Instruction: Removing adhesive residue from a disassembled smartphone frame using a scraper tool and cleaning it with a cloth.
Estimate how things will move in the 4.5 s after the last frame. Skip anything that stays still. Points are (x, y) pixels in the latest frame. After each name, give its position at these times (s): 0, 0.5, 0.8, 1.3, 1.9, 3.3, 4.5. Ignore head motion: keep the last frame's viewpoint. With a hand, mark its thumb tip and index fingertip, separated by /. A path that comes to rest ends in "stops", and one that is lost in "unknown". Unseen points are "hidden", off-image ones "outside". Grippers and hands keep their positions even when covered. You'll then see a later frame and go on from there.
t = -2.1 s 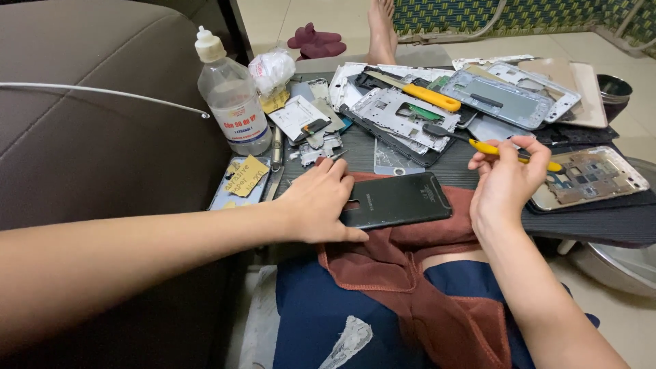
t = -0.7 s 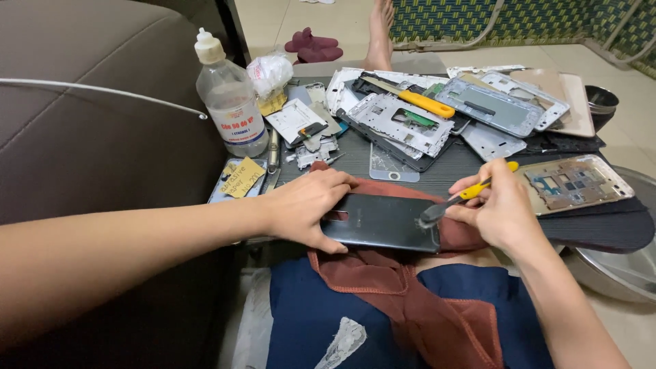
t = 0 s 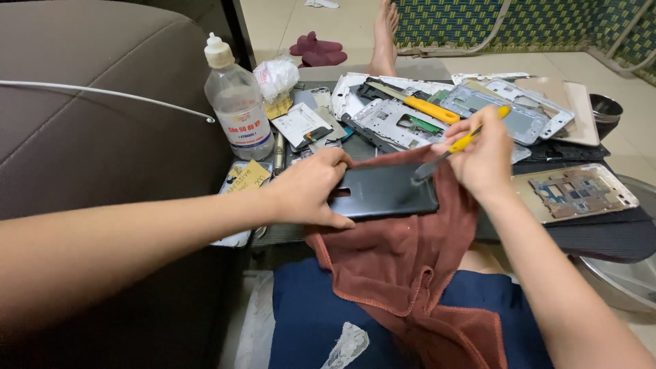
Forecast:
yellow-handled brush: (461, 144) (445, 168) (460, 164) (469, 165) (448, 162) (416, 169) (391, 164)
left hand: (347, 226)/(337, 179) (359, 232)/(342, 182) (359, 231)/(345, 180) (350, 229)/(325, 201) (352, 230)/(344, 178) (355, 234)/(331, 166) (358, 234)/(330, 168)
right hand: (439, 148)/(477, 126) (424, 163)/(449, 153) (451, 157)/(457, 157) (461, 161)/(470, 164) (438, 159)/(447, 156) (402, 164)/(410, 165) (372, 163)/(375, 166)

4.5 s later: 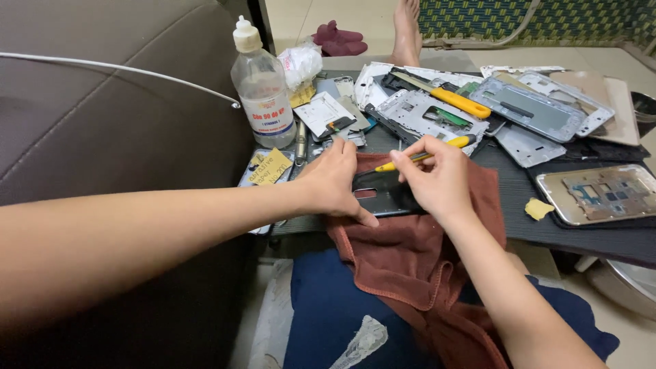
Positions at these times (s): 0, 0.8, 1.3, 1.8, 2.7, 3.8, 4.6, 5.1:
black phone back cover: (395, 195) (402, 194) (403, 196) (400, 193) (411, 194) (386, 198) stops
yellow-handled brush: (414, 159) (443, 182) (452, 174) (496, 182) (463, 174) (439, 175) (494, 165) (497, 172)
left hand: (377, 228)/(350, 161) (329, 249)/(352, 173) (333, 253)/(353, 170) (327, 249)/(350, 169) (380, 228)/(360, 184) (358, 229)/(337, 187) (349, 227)/(325, 186) (354, 227)/(328, 189)
right hand: (394, 157)/(398, 160) (426, 178)/(433, 179) (433, 169)/(440, 172) (485, 180)/(491, 181) (449, 170)/(456, 171) (426, 170)/(434, 170) (487, 160)/(494, 164) (490, 168)/(497, 171)

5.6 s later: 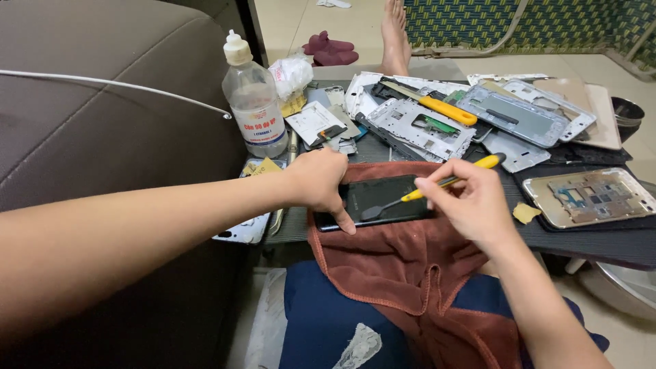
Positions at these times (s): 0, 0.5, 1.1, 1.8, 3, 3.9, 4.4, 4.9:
yellow-handled brush: (434, 188) (465, 190) (465, 180) (462, 176) (450, 176) (486, 191) (419, 148) (470, 130)
left hand: (350, 236)/(328, 198) (345, 235)/(319, 196) (344, 233)/(317, 196) (347, 234)/(325, 191) (352, 237)/(344, 142) (345, 233)/(337, 160) (339, 171)/(321, 163) (402, 178)/(373, 170)
right hand: (417, 185)/(423, 184) (451, 191)/(459, 190) (458, 177)/(463, 179) (452, 168)/(457, 170) (439, 171)/(446, 172) (477, 188)/(482, 191) (406, 155)/(421, 141) (466, 127)/(468, 139)

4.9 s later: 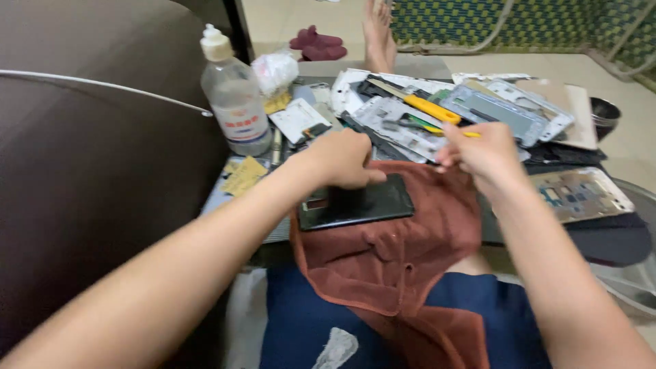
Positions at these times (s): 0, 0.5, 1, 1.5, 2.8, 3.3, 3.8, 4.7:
black phone back cover: (356, 202) (377, 201) (412, 222) (383, 223) hidden hidden hidden hidden
yellow-handled brush: (451, 131) (555, 171) stops
reddish-brown cloth: (390, 255) (390, 255) (391, 265) (399, 270) (401, 235) (401, 254) (404, 252) (397, 248)
left hand: (384, 179)/(355, 170) (378, 227)/(358, 181) (407, 254)/(395, 198) (347, 175)/(344, 173) (369, 189)/(371, 185) (372, 194)/(371, 159) (377, 201)/(372, 169) (363, 163)/(367, 155)
right hand: (449, 127)/(451, 139) (560, 152)/(566, 151) (432, 186)/(438, 172) (443, 191)/(445, 180) (441, 192)/(417, 175) (382, 196)/(377, 170) (385, 188)/(385, 181) (395, 199)/(395, 187)

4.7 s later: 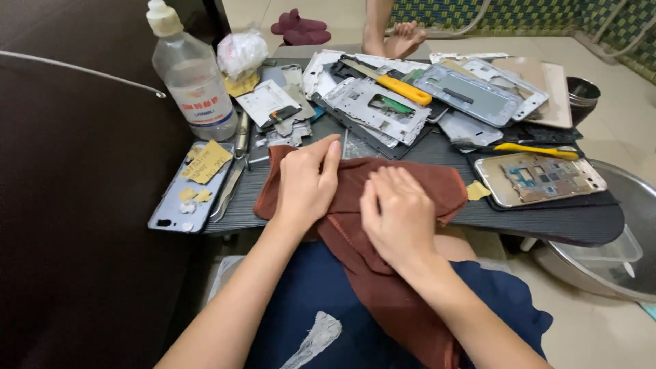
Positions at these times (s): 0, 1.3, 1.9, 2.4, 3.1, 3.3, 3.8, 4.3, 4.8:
reddish-brown cloth: (369, 234) (377, 250) (376, 250) (375, 237) stops
left hand: (334, 146)/(340, 139) (327, 135)/(333, 148) (334, 138)/(334, 150) (343, 164)/(339, 160) (347, 157)/(342, 156) (339, 152)/(341, 156) (321, 156)/(337, 144) (328, 163)/(335, 139) (323, 149)/(332, 144)
right hand: (367, 183)/(368, 172) (331, 216)/(313, 201) (329, 219)/(315, 208) (384, 216)/(374, 200) (351, 156)/(356, 155) (364, 157)/(378, 153) (410, 146)/(399, 146) (414, 149)/(405, 141) (396, 155)/(398, 156)

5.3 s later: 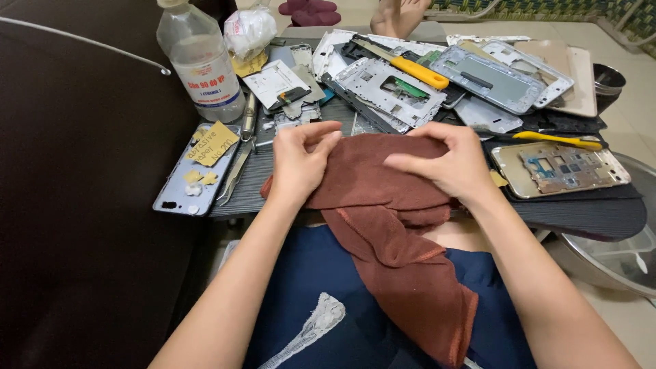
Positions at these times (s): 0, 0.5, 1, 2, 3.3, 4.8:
left hand: (335, 136)/(338, 124) (389, 142)/(369, 157) (408, 168)/(389, 137) (413, 201)/(385, 136) (363, 200)/(372, 169) (376, 181)/(358, 125)
right hand: (388, 160)/(403, 146) (408, 133)/(421, 171) (396, 157)/(398, 161) (397, 160)/(420, 107) (395, 196)/(380, 176) (385, 175)/(390, 134)

